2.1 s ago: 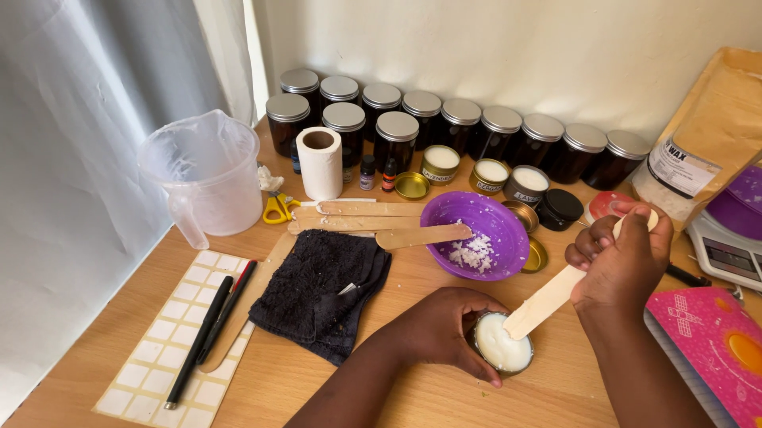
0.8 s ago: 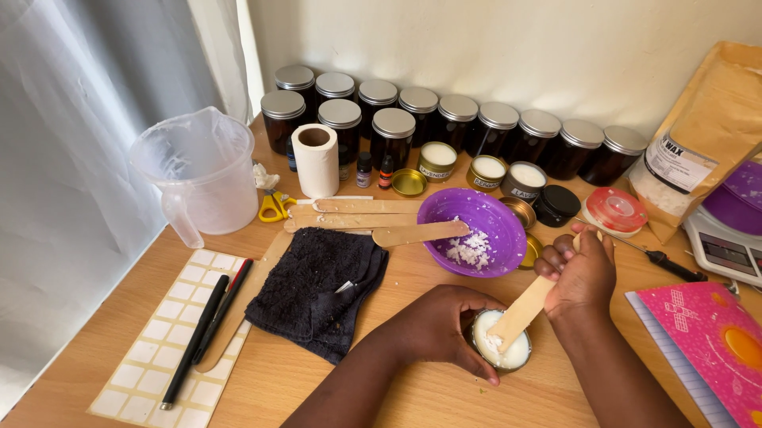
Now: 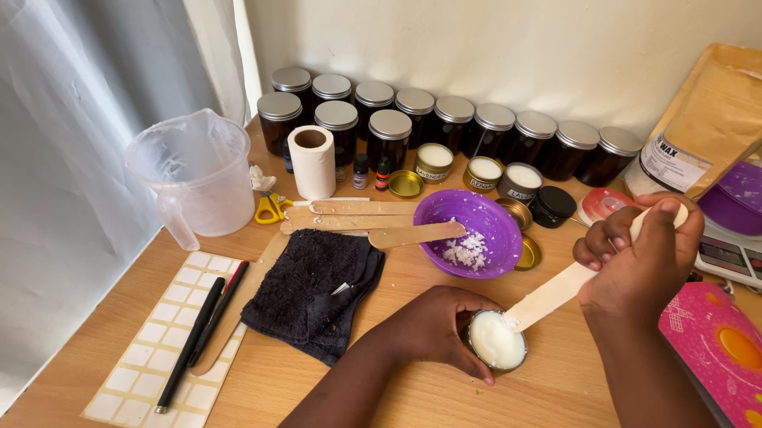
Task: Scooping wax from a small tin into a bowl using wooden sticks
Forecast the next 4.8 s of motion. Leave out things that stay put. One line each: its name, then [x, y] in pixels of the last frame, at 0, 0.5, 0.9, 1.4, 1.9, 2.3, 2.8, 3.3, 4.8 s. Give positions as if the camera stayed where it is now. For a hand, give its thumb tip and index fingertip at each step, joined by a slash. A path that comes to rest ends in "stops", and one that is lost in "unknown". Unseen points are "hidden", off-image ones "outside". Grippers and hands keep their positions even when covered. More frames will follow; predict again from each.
wide wooden stick: [577, 276] [565, 278] [550, 286] [529, 294] [568, 283] [567, 284] [540, 296] [574, 280] [569, 284]
left hand: [490, 385]/[508, 323] [491, 389]/[511, 327] [491, 389]/[514, 328] [492, 389]/[506, 337] [490, 387]/[511, 326] [490, 388]/[510, 326] [490, 387]/[510, 328] [488, 385]/[509, 322] [470, 373]/[498, 290]
right hand: [661, 203]/[648, 208] [640, 216]/[632, 222] [621, 221]/[610, 230] [584, 233]/[579, 242] [644, 202]/[626, 220] [636, 208]/[624, 220] [582, 237]/[584, 239] [648, 206]/[634, 221] [649, 201]/[629, 220]

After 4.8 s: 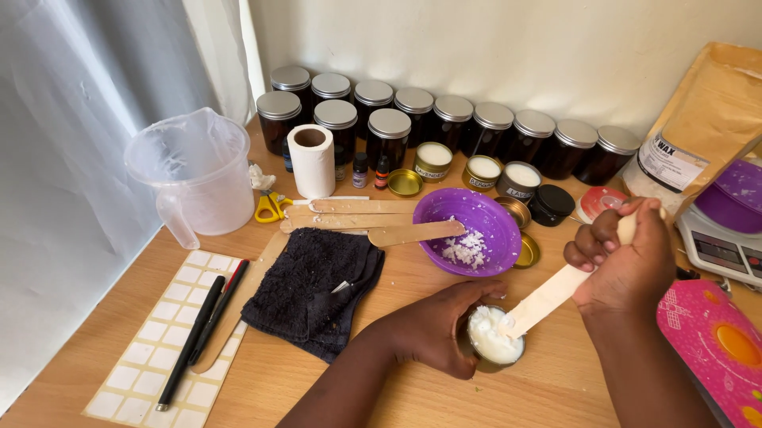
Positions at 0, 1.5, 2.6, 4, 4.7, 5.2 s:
wide wooden stick: [568, 281] [561, 279] [565, 273] [568, 275] [571, 272] [553, 282]
left hand: [469, 369]/[497, 287] [482, 377]/[502, 298] [476, 374]/[502, 316] [468, 377]/[501, 295] [476, 373]/[500, 312] [476, 376]/[499, 310]
right hand: [646, 198]/[627, 217] [670, 245]/[611, 250] [661, 213]/[631, 220] [684, 207]/[636, 224] [682, 207]/[643, 221] [636, 223]/[608, 232]

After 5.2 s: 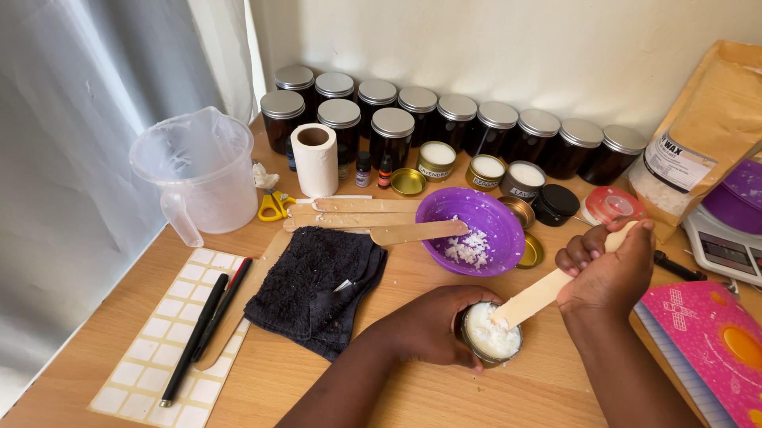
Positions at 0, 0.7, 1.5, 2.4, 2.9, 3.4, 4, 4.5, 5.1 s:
small metal tin of white wax: [489, 334] [490, 333] [489, 332] [490, 331] [491, 331] [492, 331] [498, 327] [502, 215] [479, 199]
wide wooden stick: [556, 282] [579, 274] [564, 276] [570, 276] [560, 278] [547, 286] [569, 271] [633, 192] [595, 204]
left hand: [479, 375]/[502, 310] [480, 383]/[500, 293] [482, 377]/[502, 318] [480, 368]/[504, 301] [486, 371]/[504, 315] [487, 374]/[506, 317] [509, 369]/[508, 323] [513, 248]/[511, 187] [456, 211]/[492, 171]
right hand: [641, 223]/[612, 232] [687, 203]/[642, 224] [670, 216]/[632, 230] [679, 205]/[633, 223] [644, 214]/[623, 221] [603, 241]/[600, 234] [619, 218]/[615, 221] [718, 157]/[678, 165] [620, 195]/[613, 210]

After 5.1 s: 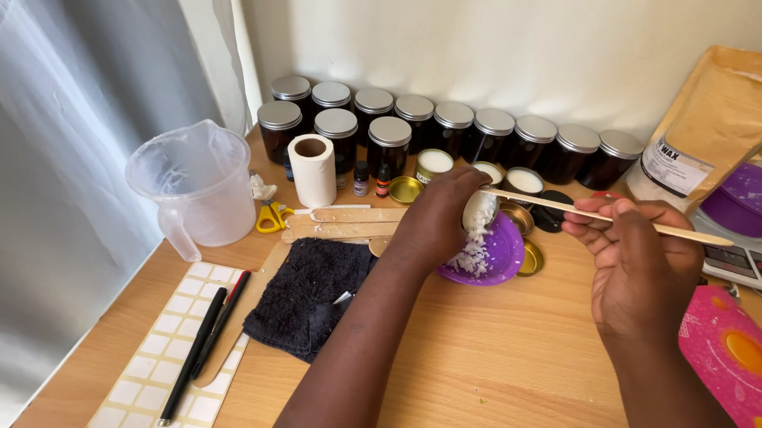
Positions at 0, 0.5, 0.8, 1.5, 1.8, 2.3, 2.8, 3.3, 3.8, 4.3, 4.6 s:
wide wooden stick: [595, 215] [562, 234] [562, 234] [573, 238] [591, 234] [590, 236] [584, 238] [593, 235] [575, 246] [593, 235] [584, 236]
left hand: [456, 222]/[491, 182] [467, 223]/[473, 174] [466, 222]/[468, 171] [449, 225]/[481, 177] [466, 228]/[491, 186] [457, 219]/[487, 178] [451, 230]/[495, 180] stops
right hand: [620, 207]/[614, 221] [579, 225]/[569, 241] [577, 224]/[568, 241] [583, 223]/[568, 239] [606, 219]/[603, 236] [610, 207]/[588, 233] [605, 214]/[586, 234] [616, 208]/[593, 232] [587, 220]/[570, 241] [614, 210]/[603, 233] [605, 210]/[590, 228]

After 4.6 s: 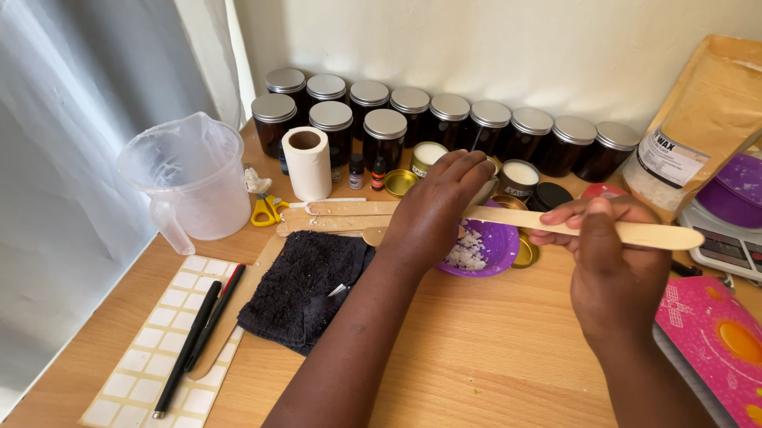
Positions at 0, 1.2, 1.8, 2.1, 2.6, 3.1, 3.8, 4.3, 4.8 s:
small metal tin of white wax: [482, 193] [481, 200] [486, 189] [489, 183] [495, 171] [513, 361] [497, 340] stops
wide wooden stick: [576, 226] [567, 224] [595, 218] [595, 227] [595, 212] [566, 217] [601, 259] [589, 293] [601, 292]
left hand: [448, 209]/[491, 168] [454, 210]/[494, 172] [478, 209]/[514, 184] [471, 203]/[504, 170] [508, 211]/[485, 146] [492, 390]/[523, 347] [497, 398]/[490, 304] [495, 391]/[507, 306] [497, 379]/[501, 311]
right hand: [597, 199]/[582, 218] [572, 205]/[555, 222] [612, 182]/[586, 211] [605, 188]/[581, 216] [598, 191]/[584, 200] [576, 200]/[558, 210] [663, 250]/[634, 251] [627, 279]/[614, 276] [647, 274]/[630, 273]

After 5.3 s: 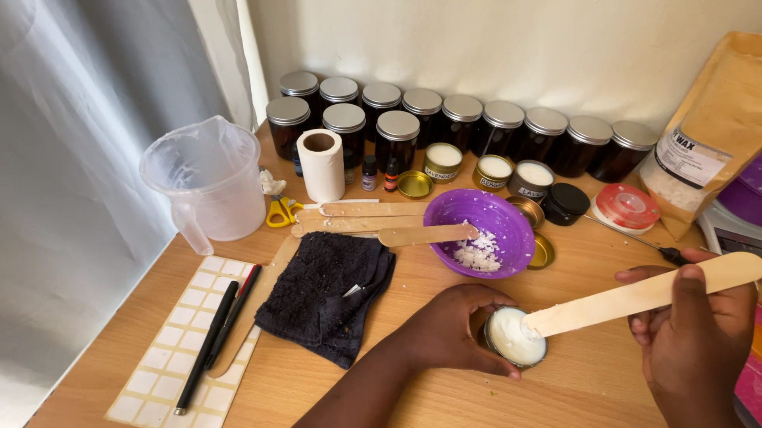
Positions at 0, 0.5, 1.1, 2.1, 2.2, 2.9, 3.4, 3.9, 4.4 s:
small metal tin of white wax: [514, 338] [514, 338] [515, 339] [516, 338] [517, 337] [521, 341] [521, 341] [519, 339] [532, 331]
wide wooden stick: [641, 296] [647, 295] [629, 299] [576, 309] [572, 309] [585, 305] [585, 303] [597, 301] [602, 300]
purple bowl with wax shavings: [479, 233] [479, 233] [479, 233] [479, 233] [479, 233] [481, 260] [460, 272] [441, 268] [441, 268]
wooden stick with waxy tip: [429, 234] [429, 234] [429, 234] [429, 234] [429, 234] [421, 237] [400, 243] [392, 242] [392, 242]
left hand: [514, 380]/[519, 315] [517, 378]/[519, 312] [515, 380]/[518, 315] [516, 382]/[519, 319] [518, 382]/[519, 313] [429, 270]/[420, 287] [397, 262]/[376, 303] [515, 363]/[493, 352] [527, 330]/[499, 303]
right hand: [687, 268]/[692, 261] [695, 268]/[697, 261] [667, 269]/[676, 269] [603, 282]/[601, 285] [600, 282]/[597, 285] [616, 277]/[615, 280] [614, 276]/[614, 278] [630, 274]/[629, 277] [634, 276]/[631, 276]

